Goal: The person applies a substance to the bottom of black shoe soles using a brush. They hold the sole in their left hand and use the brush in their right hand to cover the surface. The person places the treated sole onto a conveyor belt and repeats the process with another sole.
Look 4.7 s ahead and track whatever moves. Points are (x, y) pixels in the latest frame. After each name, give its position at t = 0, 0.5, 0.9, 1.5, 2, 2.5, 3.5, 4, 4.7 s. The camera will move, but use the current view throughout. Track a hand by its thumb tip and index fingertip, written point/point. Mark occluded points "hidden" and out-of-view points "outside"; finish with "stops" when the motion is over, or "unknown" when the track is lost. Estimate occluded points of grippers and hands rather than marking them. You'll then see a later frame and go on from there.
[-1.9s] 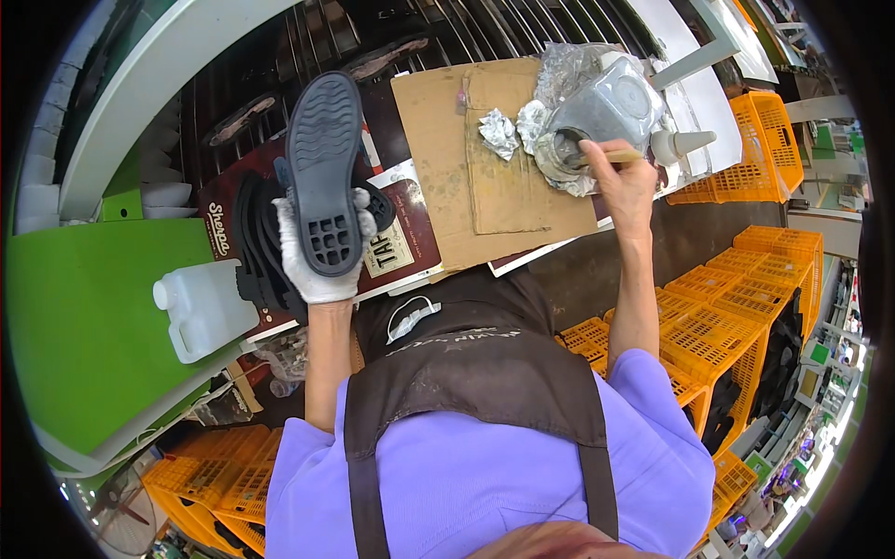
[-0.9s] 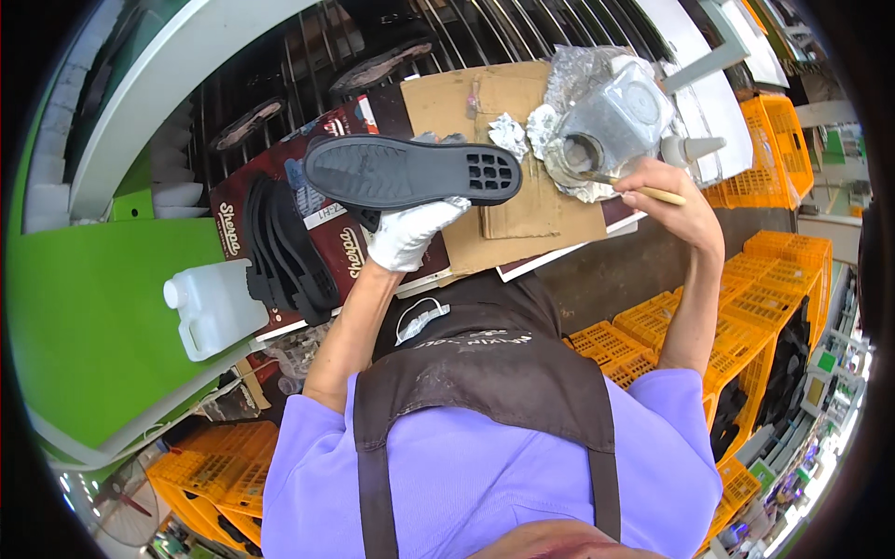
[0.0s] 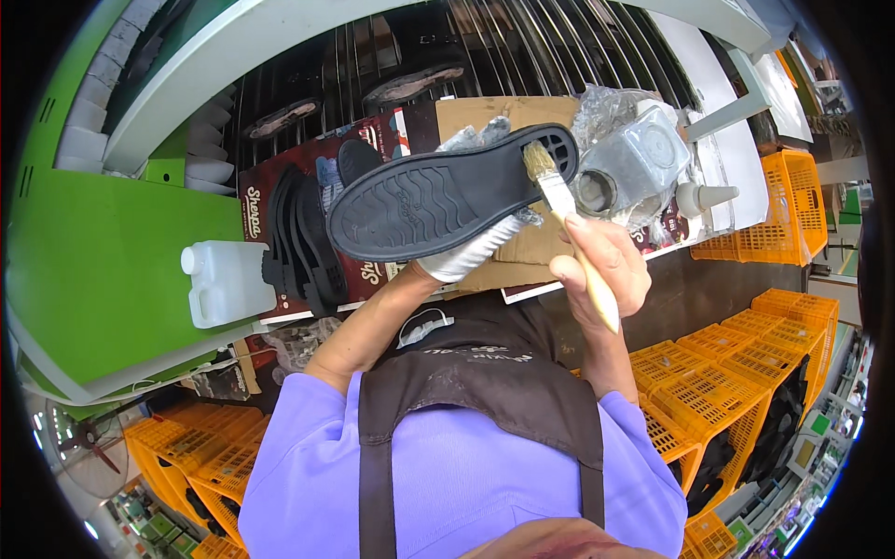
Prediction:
black shoe sole: (450, 193) (454, 198) (456, 201) (470, 205) (484, 216) (469, 245) (456, 237) (436, 240) (435, 226)
wooden-handled brush: (571, 226) (537, 229) (509, 235) (480, 248) (457, 265) (469, 256) (510, 189) (499, 213) (471, 250)
left hand: (524, 215)/(523, 179) (518, 207)/(521, 178) (507, 198)/(506, 171) (504, 227)/(506, 208) (505, 266)/(511, 252) (489, 304)/(499, 284) (441, 288)/(465, 247) (396, 249)/(445, 243) (390, 203)/(429, 198)
right hand: (543, 269)/(573, 215) (506, 267)/(534, 214) (482, 273)/(509, 218) (457, 285)/(478, 230) (438, 302)/(452, 251) (452, 288)/(460, 241) (493, 199)/(498, 175) (486, 227)/(487, 203) (457, 267)/(454, 242)

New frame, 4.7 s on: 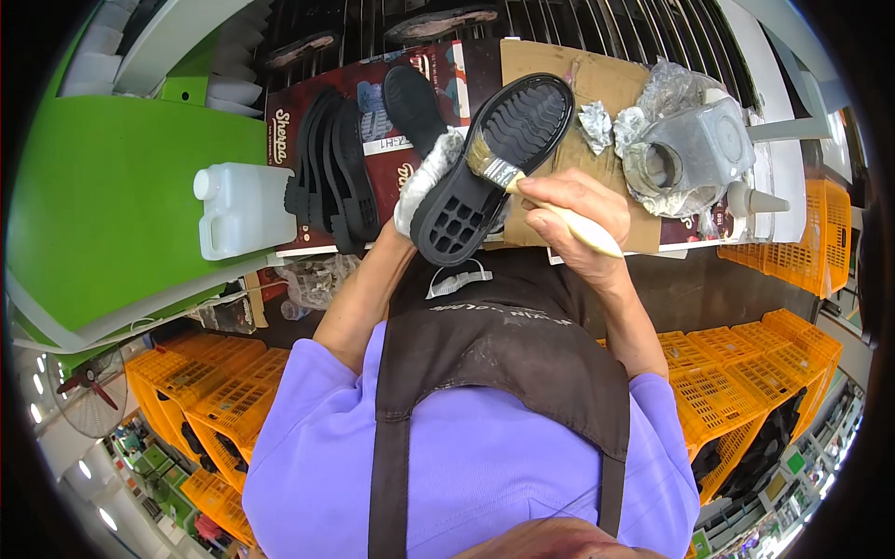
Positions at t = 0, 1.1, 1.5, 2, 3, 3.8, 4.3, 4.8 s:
black shoe sole: (492, 168) (491, 170) (511, 205) (515, 228) (507, 186) (499, 189) (476, 169) (479, 175)
wooden-handled brush: (543, 200) (512, 241) (504, 255) (509, 235) (553, 236) (569, 196) (501, 272) (510, 217)
left hand: (445, 136)/(489, 137) (447, 136)/(491, 132) (499, 174)/(531, 189) (501, 228)/(526, 211) (457, 128)/(516, 144) (472, 167)/(511, 176) (442, 153)/(486, 149) (424, 152)/(474, 153)
right hand: (523, 216)/(526, 188) (496, 268)/(489, 232) (510, 296)/(496, 251) (527, 265)/(503, 246) (560, 267)/(545, 248) (558, 197)/(554, 185) (499, 285)/(485, 273) (514, 238)/(498, 217)

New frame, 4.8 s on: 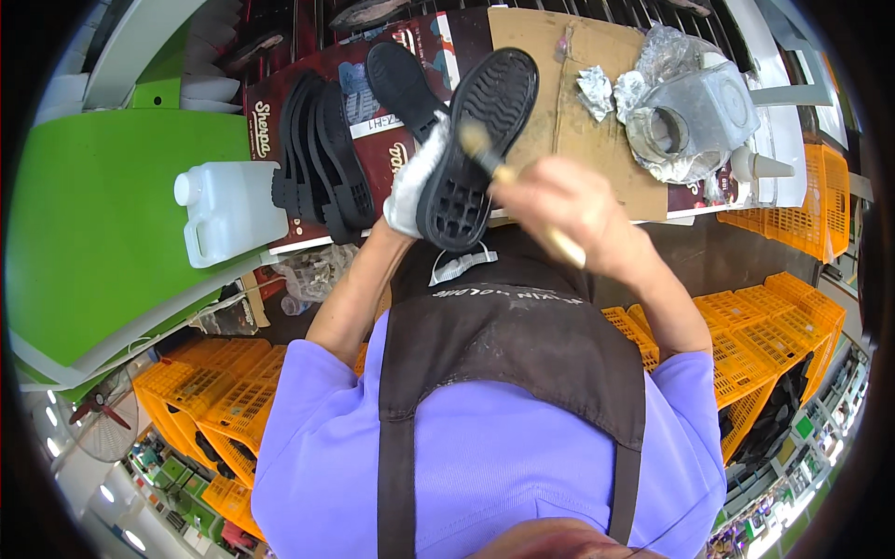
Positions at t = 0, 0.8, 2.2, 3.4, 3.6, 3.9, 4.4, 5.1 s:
wooden-handled brush: (517, 190) (578, 75) (607, 184) (775, 243) (745, 223) (692, 188) (702, 182) (706, 150)
left hand: (417, 128)/(470, 126) (465, 152)/(497, 135) (429, 142)/(479, 140) unknown
right hand: (523, 213)/(505, 192) (564, 72)/(561, 66) (605, 193)/(593, 180) (786, 264)/(781, 240) (754, 239)/(750, 217) (706, 205)/(695, 181) (699, 175)/(696, 166) (701, 132)/(695, 140)

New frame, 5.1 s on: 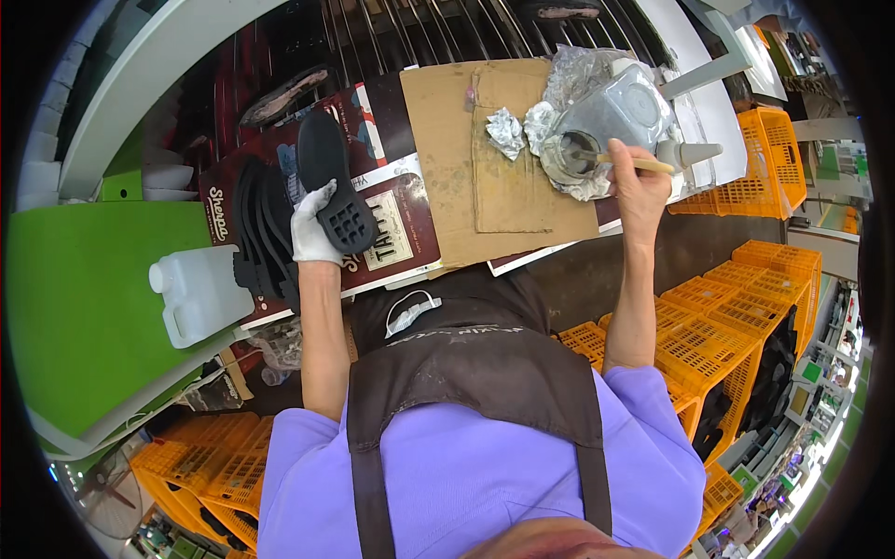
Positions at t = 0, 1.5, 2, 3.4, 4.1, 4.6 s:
black shoe sole: (333, 182) (319, 176) (454, 241) (317, 296) (377, 252) (447, 199)
wooden-handled brush: (620, 159) (632, 186) (564, 198) (474, 227) (451, 239) (450, 241)
left hand: (315, 184)/(330, 178) (478, 183)/(442, 112) (493, 202)/(478, 135) (475, 211)/(447, 138) (487, 222)/(477, 174) (494, 246)/(489, 235)
right hand: (611, 145)/(608, 153) (645, 195)/(641, 175) (534, 219)/(565, 182) (450, 257)/(468, 211) (431, 269)/(445, 225) (430, 269)/(439, 230)

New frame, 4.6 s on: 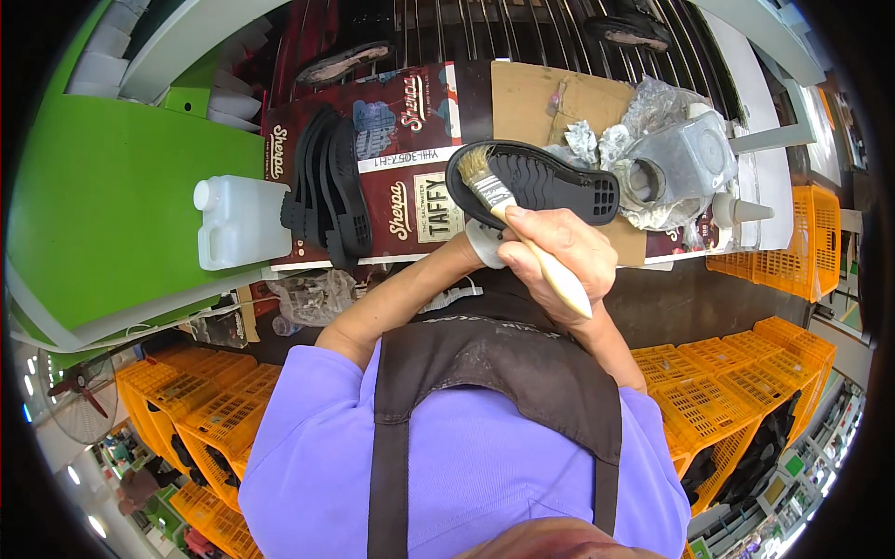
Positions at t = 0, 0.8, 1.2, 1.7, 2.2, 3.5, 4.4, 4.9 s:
black shoe sole: (534, 183) (532, 224) (525, 225) (514, 215) (497, 195) (479, 167) (508, 204) (510, 221)
wooden-handled brush: (522, 226) (558, 199) (561, 176) (552, 195) (552, 199) (532, 221) (539, 235) (542, 233)
left hand: (545, 250)/(542, 238) (544, 290)/(566, 259) (509, 289)/(541, 263) (480, 261)/(524, 224) (477, 203)/(511, 188) (444, 152)/(489, 147) (490, 175)/(526, 178) (503, 192)/(533, 202)
right hand: (495, 249)/(515, 212) (545, 217)/(545, 190) (553, 192)/(545, 171) (546, 214)/(536, 194) (541, 210)/(532, 193) (517, 233)/(514, 212) (529, 250)/(521, 228) (551, 255)/(533, 236)

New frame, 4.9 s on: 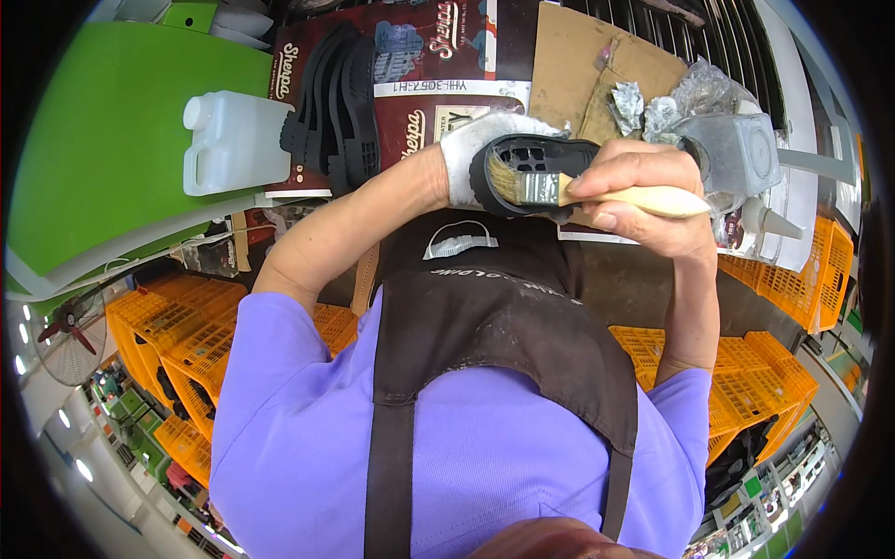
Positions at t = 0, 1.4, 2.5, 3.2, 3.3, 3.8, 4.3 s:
black shoe sole: (545, 170) (543, 197) (539, 189) (559, 152) (560, 154) (558, 151) (560, 141)
wooden-handled brush: (592, 191) (629, 204) (657, 196) (681, 163) (676, 150) (652, 145) (641, 172)
left hand: (542, 137)/(575, 155) (533, 148)/(553, 168) (507, 135)/(547, 154) (557, 203)/(571, 163) (555, 205)/(569, 164) (555, 216)/(567, 161) (561, 216)/(572, 133)
right hand: (597, 219)/(580, 192) (638, 222)/(623, 214) (653, 214)/(641, 194) (679, 164)/(672, 151) (667, 152)/(666, 138) (636, 137)/(640, 129) (621, 163)/(622, 158)

